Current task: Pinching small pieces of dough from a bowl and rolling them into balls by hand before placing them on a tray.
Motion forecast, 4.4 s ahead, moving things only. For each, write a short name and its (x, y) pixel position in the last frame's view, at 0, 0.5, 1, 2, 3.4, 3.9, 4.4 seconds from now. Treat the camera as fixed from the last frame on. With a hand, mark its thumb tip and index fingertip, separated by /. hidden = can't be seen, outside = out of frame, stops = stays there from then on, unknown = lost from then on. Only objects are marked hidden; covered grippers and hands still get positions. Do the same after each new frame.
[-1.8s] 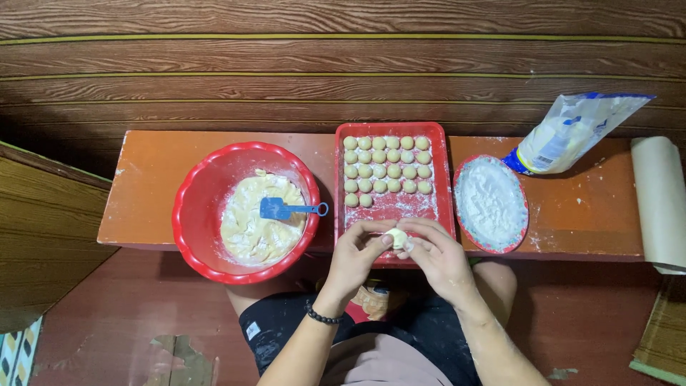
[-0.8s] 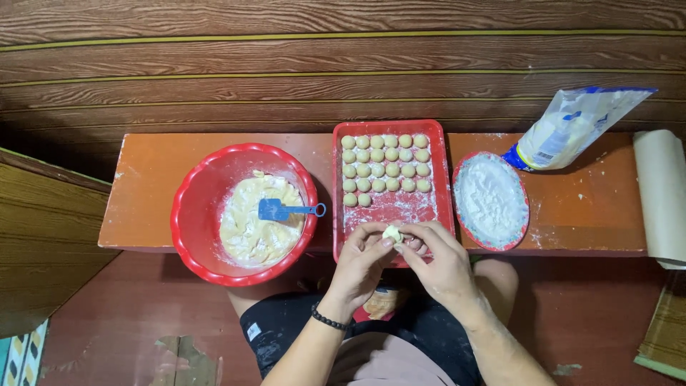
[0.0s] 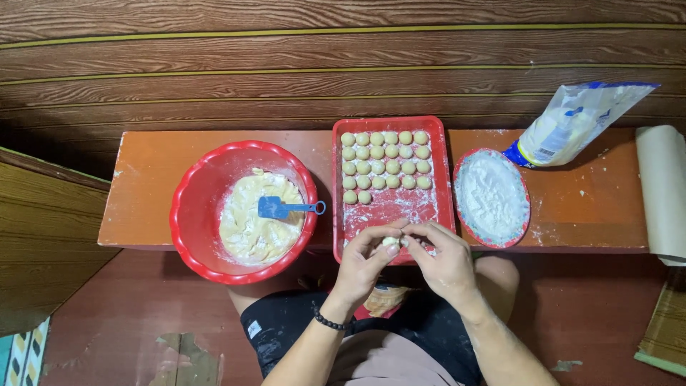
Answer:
left hand: (395, 248)/(396, 230) (385, 234)/(399, 219) (382, 231)/(390, 216) (375, 223)/(393, 221) (358, 212)/(386, 199) (360, 213)/(392, 199) (391, 220)/(397, 198)
right hand: (408, 239)/(401, 232) (403, 236)/(398, 230) (396, 238)/(392, 234) (396, 249)/(391, 241) (376, 238)/(380, 198) (358, 286)/(359, 221) (380, 223)/(390, 176)

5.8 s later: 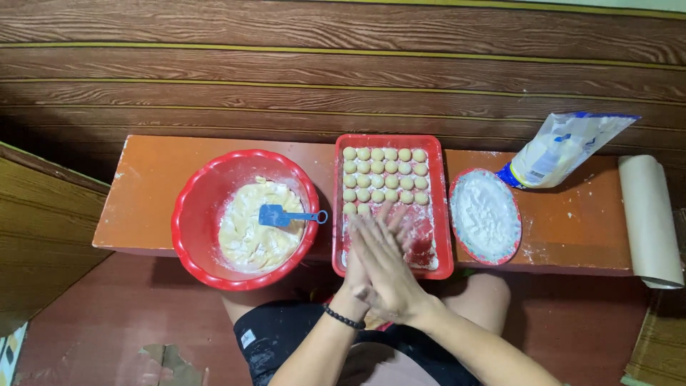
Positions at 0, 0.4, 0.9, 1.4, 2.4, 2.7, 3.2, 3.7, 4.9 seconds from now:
left hand: (352, 219)/(388, 201) (378, 230)/(408, 220) (396, 259)/(396, 216) (382, 224)/(393, 203) (390, 236)/(404, 218) (387, 226)/(404, 223) (351, 216)/(390, 201) (377, 228)/(392, 205) (365, 233)/(404, 222)
right hand: (357, 287)/(351, 226) (365, 270)/(360, 221) (372, 267)/(374, 208) (394, 230)/(397, 178) (390, 234)/(388, 189) (389, 230)/(386, 186) (350, 295)/(348, 233) (379, 248)/(380, 200) (388, 240)/(387, 194)

